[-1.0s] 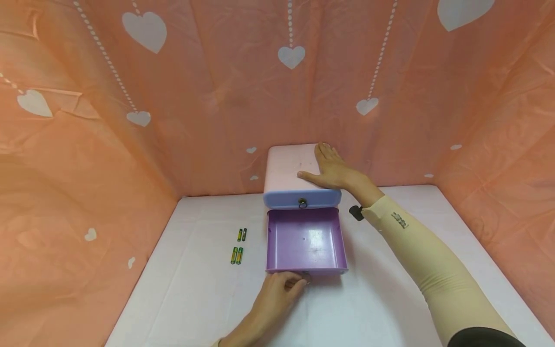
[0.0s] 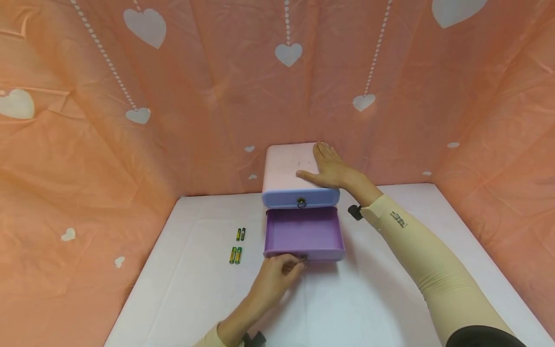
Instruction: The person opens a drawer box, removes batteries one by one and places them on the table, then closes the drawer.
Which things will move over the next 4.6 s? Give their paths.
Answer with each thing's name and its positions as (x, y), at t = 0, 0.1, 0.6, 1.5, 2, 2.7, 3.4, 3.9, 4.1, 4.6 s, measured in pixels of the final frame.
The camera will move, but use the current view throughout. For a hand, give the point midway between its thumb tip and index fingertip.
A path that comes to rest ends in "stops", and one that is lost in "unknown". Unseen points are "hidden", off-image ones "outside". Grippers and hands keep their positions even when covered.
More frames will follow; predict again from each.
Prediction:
purple plastic drawer: (304, 234) (304, 233) (304, 226) (303, 221) (302, 218) (302, 215) stops
left hand: (300, 267) (301, 264) (301, 249) (300, 237) (299, 230) (299, 224) stops

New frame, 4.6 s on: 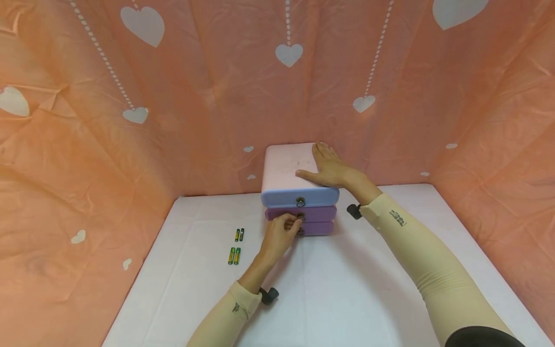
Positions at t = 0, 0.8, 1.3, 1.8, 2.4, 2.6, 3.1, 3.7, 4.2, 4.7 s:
left hand: (298, 221) (292, 232) (292, 235) (294, 236) (297, 238) (297, 239) (299, 239) (299, 238) (298, 239) (298, 243)

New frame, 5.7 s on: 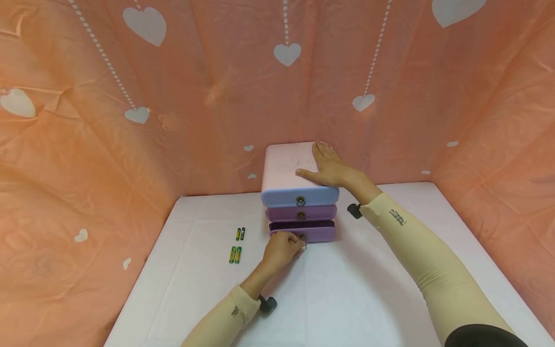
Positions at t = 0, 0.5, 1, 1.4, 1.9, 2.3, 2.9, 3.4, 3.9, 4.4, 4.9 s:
purple plastic drawer: (303, 231) (302, 234) (303, 236) (303, 238) (303, 240) (303, 242) (303, 245) (304, 249) (304, 251) stops
left hand: (299, 246) (300, 252) (301, 256) (300, 259) (301, 264) (301, 267) (301, 274) (301, 281) (302, 284) (302, 289) (302, 291)

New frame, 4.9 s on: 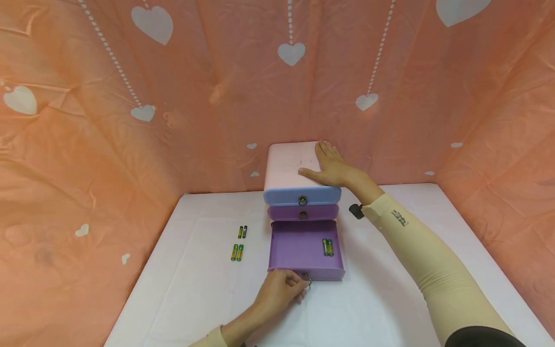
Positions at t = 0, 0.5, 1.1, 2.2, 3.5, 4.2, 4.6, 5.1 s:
left hand: (304, 288) (303, 291) (307, 290) (313, 250) (322, 245) stops

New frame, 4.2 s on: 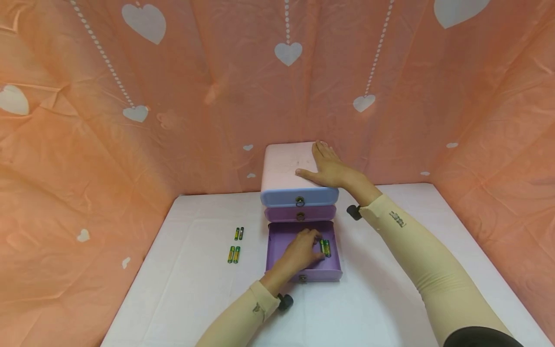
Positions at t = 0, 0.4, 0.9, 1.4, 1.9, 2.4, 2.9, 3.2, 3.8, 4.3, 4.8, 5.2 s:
green and yellow battery: (323, 248) (323, 248) (321, 250) (317, 248) (310, 246) (299, 246) (286, 248) (277, 249) (263, 256) (250, 261) (235, 265) (229, 271)
left hand: (320, 248) (319, 250) (317, 252) (314, 250) (308, 248) (297, 247) (283, 250) (274, 251) (259, 258) (245, 263) (231, 267) (226, 273)

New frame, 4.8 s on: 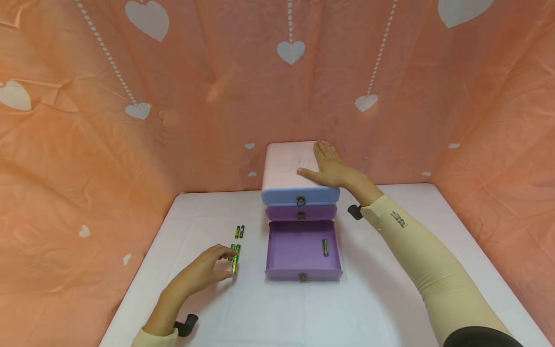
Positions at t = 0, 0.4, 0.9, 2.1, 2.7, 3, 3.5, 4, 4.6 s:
green and yellow battery: (235, 264) (229, 270) (226, 273) (232, 277) stops
left hand: (232, 266) (226, 272) (224, 276) (228, 281) (230, 276) (237, 265) (256, 255) (270, 249) (290, 250)

